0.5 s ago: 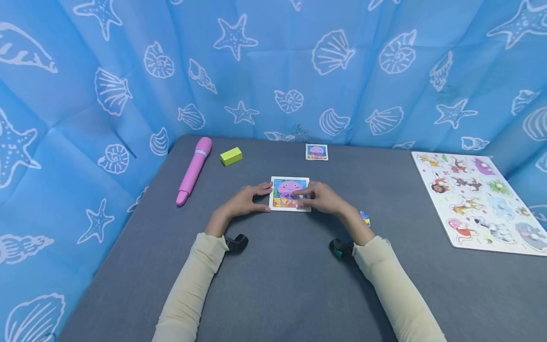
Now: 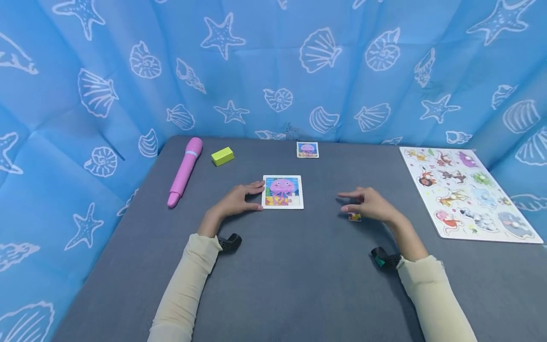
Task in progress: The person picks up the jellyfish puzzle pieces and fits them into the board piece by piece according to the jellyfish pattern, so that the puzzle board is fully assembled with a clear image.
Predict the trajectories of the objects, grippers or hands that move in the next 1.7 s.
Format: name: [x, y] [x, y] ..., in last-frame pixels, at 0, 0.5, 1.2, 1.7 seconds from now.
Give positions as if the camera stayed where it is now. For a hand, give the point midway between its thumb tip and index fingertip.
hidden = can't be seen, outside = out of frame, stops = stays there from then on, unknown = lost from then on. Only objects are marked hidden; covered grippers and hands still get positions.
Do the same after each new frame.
colorful jellyfish puzzle corner piece: [355, 217] [354, 212] [330, 200] [295, 199]
right hand: [345, 204] [361, 214] [339, 203] [304, 199]

